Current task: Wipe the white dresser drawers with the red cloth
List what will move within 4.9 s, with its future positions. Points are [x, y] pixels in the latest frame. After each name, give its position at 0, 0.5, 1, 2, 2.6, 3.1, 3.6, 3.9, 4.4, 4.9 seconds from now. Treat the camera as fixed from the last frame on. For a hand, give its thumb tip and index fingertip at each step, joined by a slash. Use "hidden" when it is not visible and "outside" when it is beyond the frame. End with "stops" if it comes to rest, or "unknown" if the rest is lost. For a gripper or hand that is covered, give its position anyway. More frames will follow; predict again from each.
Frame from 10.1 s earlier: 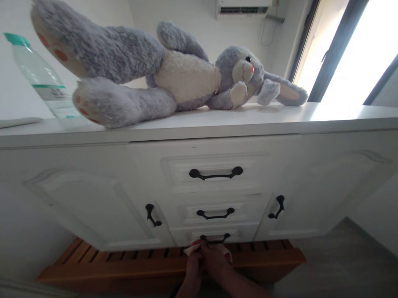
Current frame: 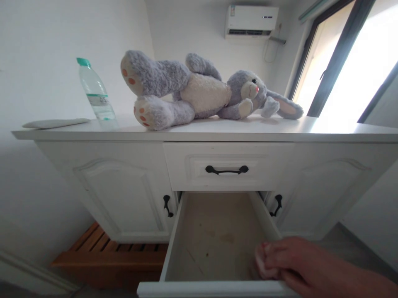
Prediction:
red cloth with pale edging: [264, 262] [251, 238] [243, 223] [176, 200] [250, 200] [246, 219] [186, 220] [180, 201] [215, 204] [241, 215]
white drawer with black handle: [223, 269] [221, 234] [220, 215] [223, 204] stops

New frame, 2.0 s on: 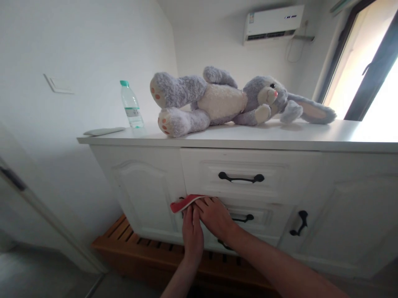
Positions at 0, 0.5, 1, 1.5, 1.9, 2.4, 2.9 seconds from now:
red cloth with pale edging: [190, 203] [267, 213] [262, 233] [199, 224] [193, 204] [228, 212] [256, 227]
left hand: [194, 208]/[192, 201] [275, 221]/[271, 208] [266, 244]/[261, 231] [202, 233]/[200, 222] [192, 217]/[191, 205] [235, 218]/[238, 208] [265, 240]/[264, 220]
right hand: [199, 212]/[193, 205] [283, 219]/[272, 212] [272, 239]/[262, 236] [205, 233]/[202, 228] [195, 218]/[192, 209] [239, 224]/[229, 213] [269, 234]/[257, 222]

